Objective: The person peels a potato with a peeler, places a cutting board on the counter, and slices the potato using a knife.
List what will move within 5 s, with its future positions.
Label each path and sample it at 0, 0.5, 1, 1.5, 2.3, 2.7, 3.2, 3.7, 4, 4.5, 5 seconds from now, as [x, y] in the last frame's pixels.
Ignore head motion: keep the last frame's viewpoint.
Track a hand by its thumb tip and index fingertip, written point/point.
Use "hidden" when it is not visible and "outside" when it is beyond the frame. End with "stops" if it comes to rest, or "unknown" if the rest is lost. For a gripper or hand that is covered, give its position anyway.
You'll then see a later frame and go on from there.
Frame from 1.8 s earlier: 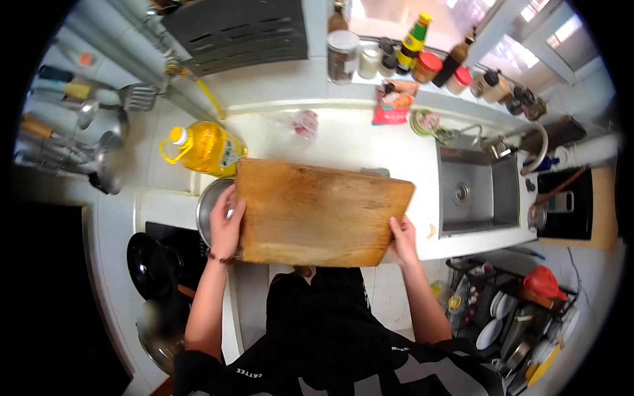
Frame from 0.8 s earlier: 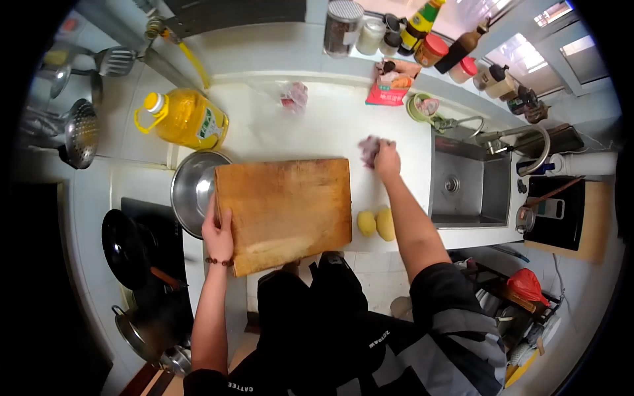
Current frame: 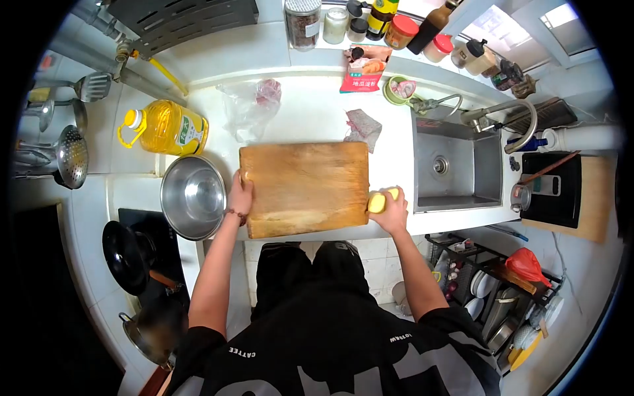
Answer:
smaller peeled potato: [376, 203] [312, 194] [294, 202] [293, 191] [271, 203] [260, 209] [251, 206] [250, 207] [250, 207] [281, 209] [331, 212]
larger peeled potato: [391, 195] [329, 179] [309, 188] [314, 192] [288, 188] [289, 188] [289, 188] [296, 175] [281, 169] stops
black-handled cleaver: hidden hidden hidden hidden hidden outside hidden [350, 196] [340, 200] [336, 192] [342, 197]
left hand: [249, 181]/[240, 166] [258, 185]/[253, 169] [252, 194]/[244, 180] [320, 212]/[306, 179] [293, 210]/[292, 183] [276, 217]/[263, 192] [265, 211]/[254, 189] [296, 197]/[302, 169] [279, 183]/[281, 155] [288, 208]/[277, 195] [326, 209]/[322, 197]
right hand: [369, 215]/[382, 192] [312, 207]/[320, 179] [294, 216]/[301, 186] [349, 192]/[366, 177] unknown

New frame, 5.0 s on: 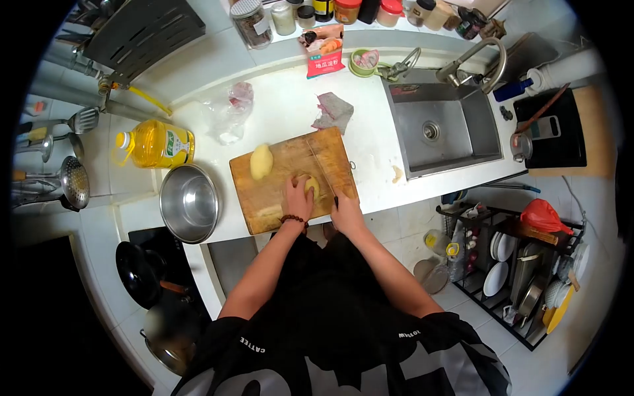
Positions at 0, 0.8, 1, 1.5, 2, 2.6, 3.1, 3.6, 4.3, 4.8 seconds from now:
black-handled cleaver: [322, 172] [314, 177] [312, 181] [312, 184] [311, 186] [311, 184] [313, 177] [320, 178] [310, 179] [329, 178]
left hand: [310, 188]/[303, 177] [314, 194]/[314, 177] [312, 196]/[314, 178] [314, 188]/[313, 177] [309, 195]/[312, 182] [310, 196]/[313, 183] [312, 196]/[314, 182] [295, 170]/[291, 161] [313, 220]/[324, 188] [295, 194]/[285, 166]
right hand: [336, 205]/[336, 188] [320, 211]/[324, 200] [318, 218]/[325, 204] [315, 225]/[323, 210] [314, 229]/[321, 212] [316, 225]/[322, 212] [320, 210]/[321, 196] [334, 214]/[339, 195] [329, 215]/[333, 198] [342, 215]/[348, 198]

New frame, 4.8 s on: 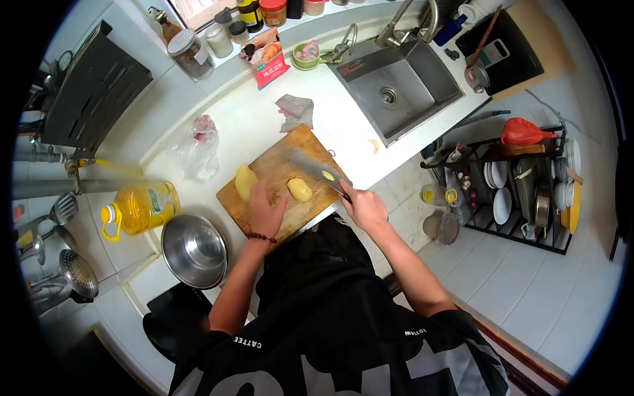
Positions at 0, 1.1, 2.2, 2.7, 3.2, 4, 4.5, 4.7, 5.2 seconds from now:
black-handled cleaver: [318, 171] [324, 164] [296, 179] [297, 184] [297, 185] [295, 181] [298, 182] stops
left hand: [294, 198]/[273, 175] [301, 189]/[283, 182] [297, 187]/[291, 177] stops
right hand: [343, 200]/[342, 182] [348, 187]/[346, 178] [311, 213]/[313, 198] [312, 224]/[315, 209] [311, 225]/[314, 208] [309, 215]/[311, 201] [312, 221]/[314, 205] stops

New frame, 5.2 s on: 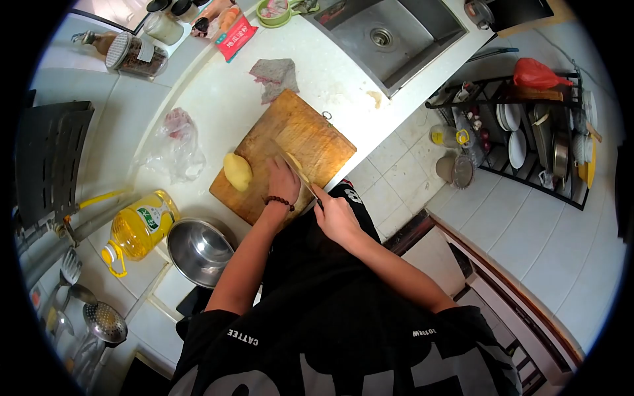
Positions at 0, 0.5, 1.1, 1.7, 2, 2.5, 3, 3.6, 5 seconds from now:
smaller peeled potato: [292, 164] [297, 158] [300, 159] [299, 159] [299, 157] [301, 161] stops
black-handled cleaver: [294, 166] [318, 149] [311, 153] [305, 161] [312, 156] [309, 158] stops
left hand: [293, 167]/[285, 159] [308, 162]/[288, 148] [305, 163]/[289, 151] [300, 163]/[290, 151] [306, 163]/[292, 150] [306, 166]/[294, 152] stops
right hand: [317, 209]/[317, 188] [339, 185]/[336, 166] [333, 188]/[330, 171] [325, 195]/[323, 177] [330, 191]/[328, 175] [330, 194]/[328, 177] [329, 198]/[328, 182] [331, 204]/[330, 184] [327, 201]/[326, 181]

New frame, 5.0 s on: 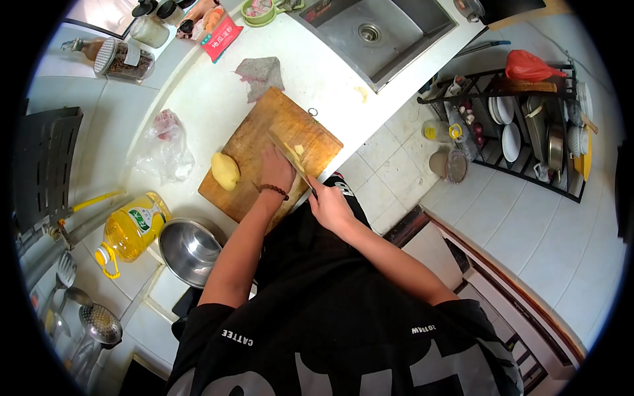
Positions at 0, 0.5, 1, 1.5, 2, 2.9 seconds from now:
smaller peeled potato: [289, 158] [290, 159] [292, 157] [271, 165] [273, 166] [285, 146]
black-handled cleaver: [290, 156] [288, 150] [315, 144] [293, 150] [301, 146] [324, 138]
left hand: [290, 160]/[284, 150] [290, 159]/[283, 150] [297, 163]/[284, 147] [277, 180]/[260, 157] [276, 177]/[271, 152] [293, 152]/[281, 140]
right hand: [312, 197]/[311, 178] [309, 184]/[307, 169] [327, 178]/[322, 165] [312, 184]/[309, 177] [318, 181]/[316, 173] [335, 179]/[333, 171]

